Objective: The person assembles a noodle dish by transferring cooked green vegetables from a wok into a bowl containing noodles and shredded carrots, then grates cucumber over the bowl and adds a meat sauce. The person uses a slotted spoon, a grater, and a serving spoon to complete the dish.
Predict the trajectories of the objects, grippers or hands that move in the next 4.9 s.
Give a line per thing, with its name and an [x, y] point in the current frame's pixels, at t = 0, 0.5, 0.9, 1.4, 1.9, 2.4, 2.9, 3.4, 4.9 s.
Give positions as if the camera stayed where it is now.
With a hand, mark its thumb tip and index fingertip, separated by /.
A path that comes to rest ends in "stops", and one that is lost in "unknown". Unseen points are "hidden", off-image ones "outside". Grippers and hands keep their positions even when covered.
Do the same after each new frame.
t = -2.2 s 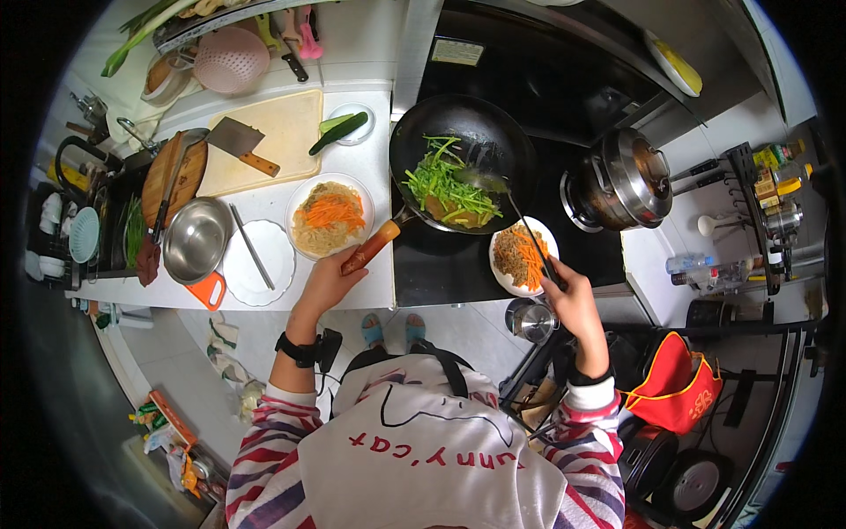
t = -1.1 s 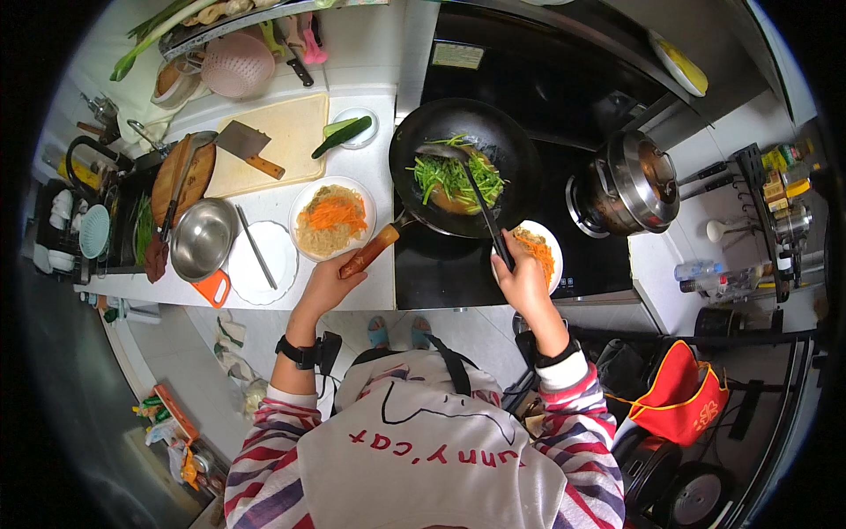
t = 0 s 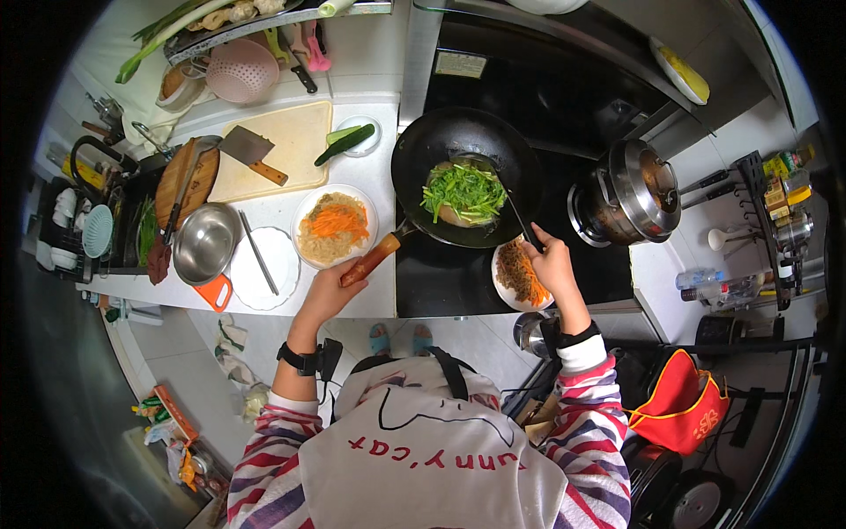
black wok with wooden handle: [465, 177] [463, 178] [455, 184] [419, 196] [393, 291] [428, 232] [455, 178] [466, 176] [462, 176]
metal slotted spoon with black handle: [510, 201] [513, 187] [509, 197] [492, 228] [471, 254] [497, 218] [486, 189] [470, 193] [481, 213]
leafy green vegetables: [465, 192] [464, 192] [464, 192] [456, 198] [462, 210] [455, 206] [465, 194] [464, 191] [434, 190]
left hand: [366, 285]/[360, 260] [368, 284]/[362, 259] [369, 288]/[363, 261] [366, 300]/[373, 275] [358, 306]/[356, 282] [362, 311]/[359, 286] [383, 308]/[382, 293] [376, 306]/[376, 290] [382, 305]/[383, 289]
right hand: [523, 240]/[533, 220] [521, 227]/[531, 208] [512, 230]/[526, 211] [495, 273]/[511, 254] [484, 293]/[494, 276] [513, 266]/[524, 248] [511, 243]/[518, 224] [485, 250]/[492, 228] [513, 255]/[507, 258]

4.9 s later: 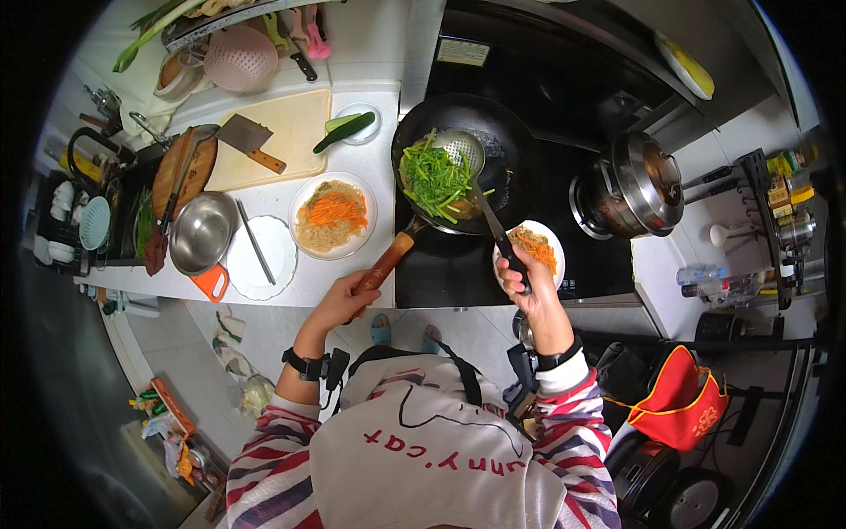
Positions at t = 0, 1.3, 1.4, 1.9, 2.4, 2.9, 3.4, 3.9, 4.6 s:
metal slotted spoon with black handle: [482, 201] [504, 200] [538, 186] [496, 197] [494, 225] [500, 222] [517, 199] [516, 167] [478, 199]
leafy green vegetables: [435, 179] [460, 166] [461, 168] [437, 180] [441, 179] [449, 163] [450, 161] [456, 163] [461, 173]
right hand: [515, 245]/[509, 247] [533, 271]/[539, 251] [555, 260]/[560, 244] [536, 242]/[527, 241] [538, 296]/[540, 269] [543, 291]/[545, 266] [559, 266]/[559, 241] [529, 217]/[536, 198] [526, 255]/[524, 231]

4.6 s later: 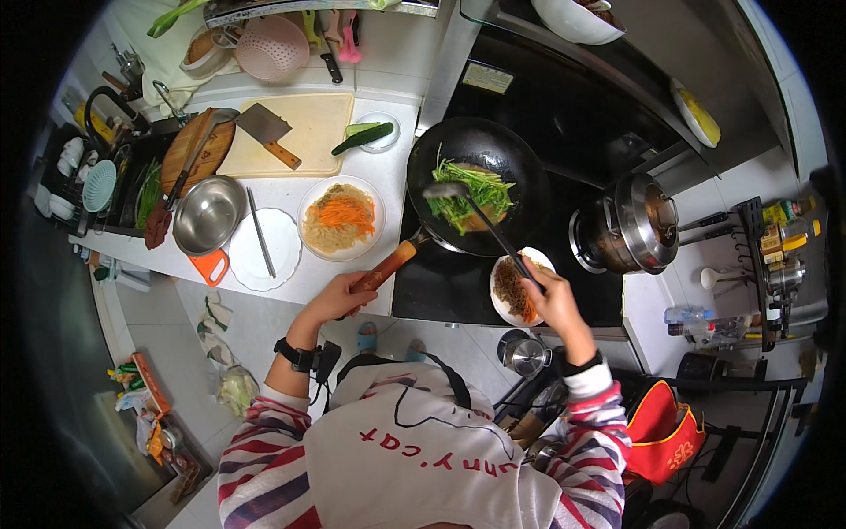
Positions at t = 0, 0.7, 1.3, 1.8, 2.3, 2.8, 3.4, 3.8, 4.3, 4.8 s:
metal slotted spoon with black handle: [485, 221] [482, 212] [490, 212] [518, 242] [517, 213] [498, 220] [503, 228] [472, 228] [462, 210] [462, 210]
left hand: [378, 298]/[378, 286] [375, 297]/[378, 283] [375, 295]/[377, 286] [376, 296]/[378, 284] [375, 296]/[375, 292] [416, 330]/[424, 312] [314, 275]/[331, 270] [299, 256]/[314, 253] [299, 236]/[311, 235] [311, 188]/[319, 184]
right hand: [524, 279]/[525, 256] [528, 270]/[528, 247] [537, 267]/[534, 243] [552, 309]/[557, 286] [520, 267]/[528, 255] [498, 281]/[523, 266] [517, 332]/[545, 331] [464, 306]/[480, 304] [477, 346]/[461, 346] [456, 339]/[463, 334]

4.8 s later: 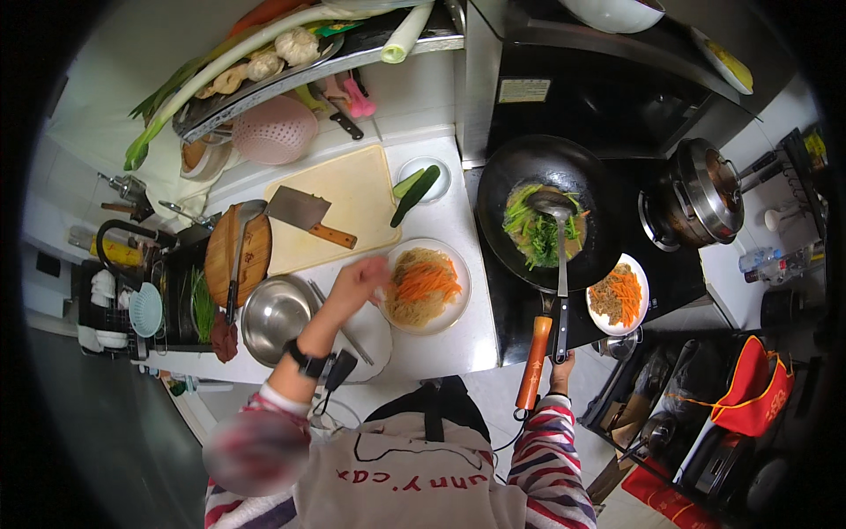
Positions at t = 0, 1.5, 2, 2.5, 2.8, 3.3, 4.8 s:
long dark green cucumber: [415, 194] [540, 274] [466, 303] [421, 321] [406, 323] [446, 316] [437, 327]
orange plastic grater: [292, 361] [292, 361] [291, 354] [275, 347] [247, 375] [372, 290] [425, 286]
left hand: [383, 272]/[388, 263] [284, 337]/[290, 331] [311, 375]/[322, 385] [294, 368]/[303, 368] [249, 400]/[253, 401] [339, 326]/[348, 321] [400, 317]/[402, 301]
right hand: [556, 353]/[562, 346] [452, 344]/[456, 325] [376, 357]/[382, 353] [359, 362]/[365, 360] [357, 361]/[363, 361] [403, 372]/[428, 341] [404, 376]/[432, 351]

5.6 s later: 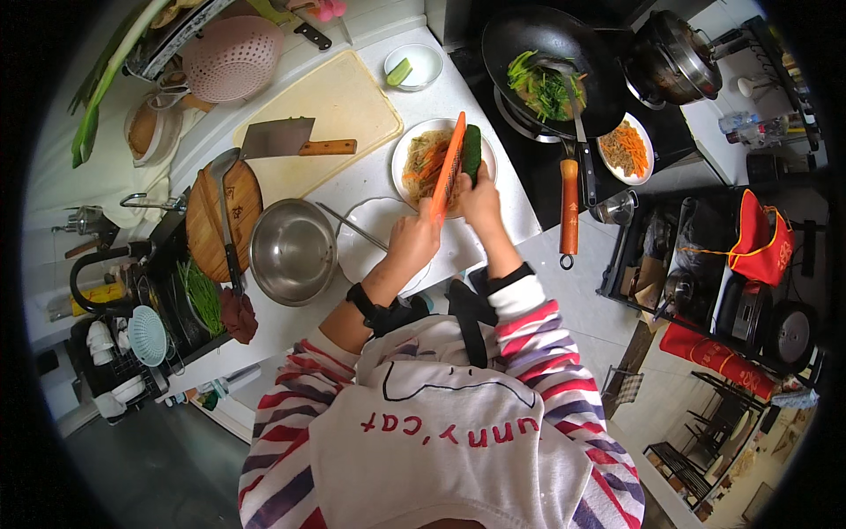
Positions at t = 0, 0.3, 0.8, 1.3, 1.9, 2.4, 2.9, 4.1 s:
long dark green cucumber: [472, 159] [463, 199] [481, 166] [480, 164] [485, 155] [479, 152] [461, 161] [463, 165]
right hand: [460, 179]/[477, 161] [471, 235]/[485, 201] [478, 196]/[491, 169] [479, 191]/[494, 167] [480, 182]/[494, 159] [475, 177]/[489, 155] [466, 184]/[479, 161] [469, 195]/[481, 174]

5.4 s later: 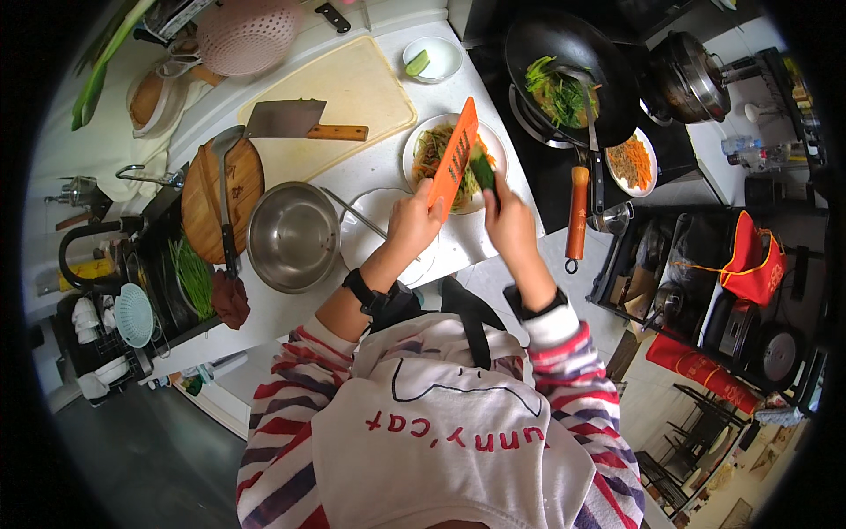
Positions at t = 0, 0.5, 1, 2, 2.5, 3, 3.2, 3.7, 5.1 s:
long dark green cucumber: [482, 171] [485, 167] [484, 158] [500, 189] [486, 152] [523, 184] [538, 192] [674, 218] [654, 158]
orange plastic grater: [453, 159] [453, 157] [451, 162] [441, 154] [464, 172] [429, 161] [428, 162] [639, 198] [638, 166]
left hand: [444, 201]/[435, 186] [443, 200]/[434, 191] [442, 203]/[432, 195] [430, 186]/[425, 176] [455, 210]/[448, 199] [422, 191]/[419, 182] [415, 194]/[413, 185] [628, 237]/[620, 224] [637, 191]/[628, 181]
right hand: [487, 196]/[497, 177] [487, 193]/[499, 171] [481, 180]/[496, 167] [506, 211]/[515, 196] [487, 172]/[502, 156] [531, 205]/[540, 188] [552, 220]/[550, 198] [673, 243]/[675, 224] [658, 174]/[659, 164]

